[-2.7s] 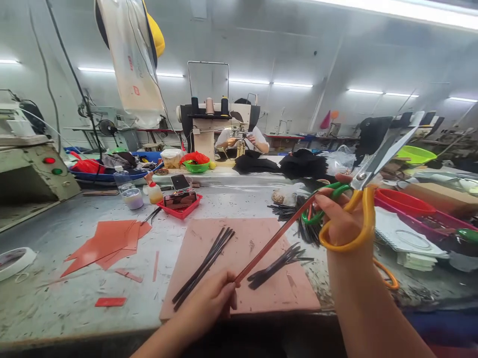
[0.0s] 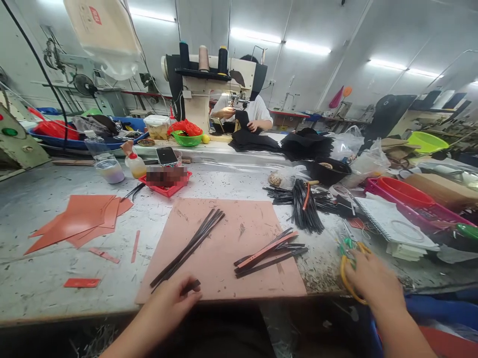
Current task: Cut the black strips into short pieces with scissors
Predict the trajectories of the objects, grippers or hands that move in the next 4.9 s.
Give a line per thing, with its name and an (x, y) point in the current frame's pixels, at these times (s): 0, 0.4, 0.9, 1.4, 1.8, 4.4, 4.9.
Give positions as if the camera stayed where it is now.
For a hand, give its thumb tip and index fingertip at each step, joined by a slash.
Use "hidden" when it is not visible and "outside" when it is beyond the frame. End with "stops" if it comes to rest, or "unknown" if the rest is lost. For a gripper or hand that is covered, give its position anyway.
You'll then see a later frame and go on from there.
long red template strip: (266, 249) (263, 250) (262, 227) stops
long uncut black strips: (193, 287) (201, 296) (168, 283) hidden hidden hidden hidden
slim bundle of black strips: (190, 248) (190, 248) (194, 243) (195, 241) (193, 242) hidden (209, 177)
bunch of short black strip pieces: (270, 257) (259, 261) (252, 261) (269, 261) (215, 269) hidden (209, 177)
left hand: (204, 289)/(200, 296) (209, 299)/(207, 304) (173, 281)/(175, 279) (155, 281)/(162, 277) (162, 274)/(171, 274) unknown

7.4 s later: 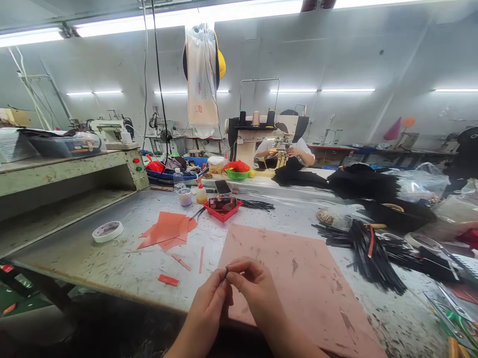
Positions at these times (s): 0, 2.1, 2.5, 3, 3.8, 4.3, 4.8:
yellow and green handled scissors: (453, 330) (309, 307) outside outside (143, 336) (172, 321) outside
long red template strip: (226, 275) hidden (130, 344) outside (128, 357) (161, 338) (136, 341)
long uncut black strips: (226, 273) (183, 304) hidden hidden outside hidden hidden
left hand: (231, 275)/(234, 291) (185, 307)/(189, 324) (129, 346)/(141, 356) outside outside (163, 342)/(178, 347) (138, 341)/outside
right hand: (227, 274)/(232, 273) (317, 316)/(312, 292) outside outside outside/(140, 327) (171, 339)/(167, 306) outside

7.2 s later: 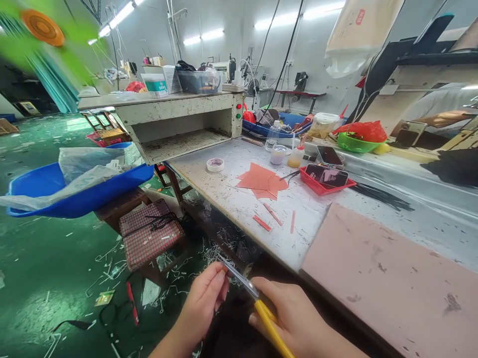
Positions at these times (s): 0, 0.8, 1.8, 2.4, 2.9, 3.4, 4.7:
yellow and green handled scissors: (259, 304) (263, 306) (261, 307) (256, 278) (300, 262) outside hidden
long red template strip: (224, 267) (227, 267) (227, 268) (228, 267) (281, 260) (416, 274) outside
long uncut black strips: hidden hidden hidden hidden (280, 264) (413, 278) outside
left hand: (227, 268)/(229, 287) (231, 267)/(234, 283) (231, 268)/(234, 285) (231, 266)/(234, 273) (282, 267)/(288, 272) (390, 280)/(387, 285) outside
right hand: (249, 316)/(254, 309) (253, 320)/(250, 300) (249, 317)/(250, 307) (250, 293)/(245, 276) (288, 266)/(279, 241) (472, 272)/outside unknown

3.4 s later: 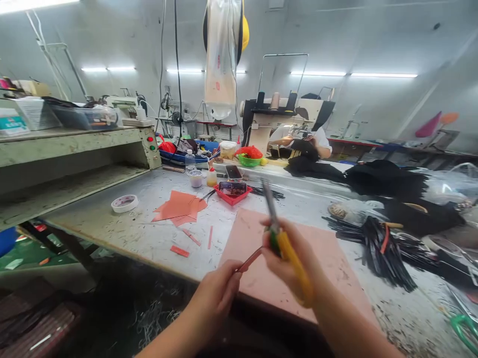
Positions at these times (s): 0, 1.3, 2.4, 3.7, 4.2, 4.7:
yellow and green handled scissors: (279, 237) (452, 202) (207, 140) (397, 198) (395, 223) hidden
long red template strip: (250, 261) (352, 239) (172, 242) (314, 243) (326, 251) (309, 251)
long uncut black strips: (249, 265) (358, 241) (176, 243) (317, 246) (271, 278) (272, 276)
left hand: (242, 273)/(249, 275) (321, 266)/(314, 266) (167, 300)/(171, 319) (273, 269)/(265, 277) (287, 272)/(283, 275) (291, 269)/(285, 271)
right hand: (265, 247)/(260, 225) (421, 211)/(421, 190) (207, 174)/(172, 135) (371, 208)/(372, 186) (372, 224)/(374, 211) unknown

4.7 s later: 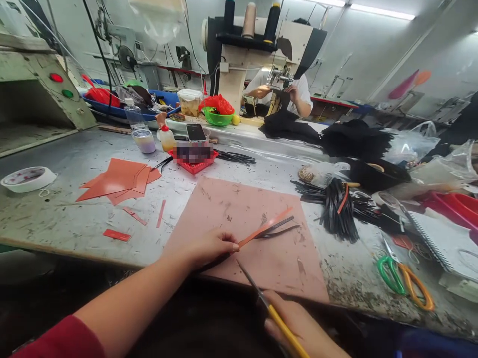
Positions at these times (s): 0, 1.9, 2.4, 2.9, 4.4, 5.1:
yellow and green handled scissors: hidden (237, 245) (215, 255) (220, 253) (185, 234) (185, 232)
long red template strip: (264, 228) (271, 229) (268, 226) (271, 229) (132, 252) (141, 252)
long uncut black strips: (220, 260) (201, 288) (175, 295) (142, 305) (129, 258) (140, 256)
pair of short black strip pieces: (275, 230) (281, 246) stops
left hand: (242, 250)/(236, 251) (204, 285)/(197, 302) unknown

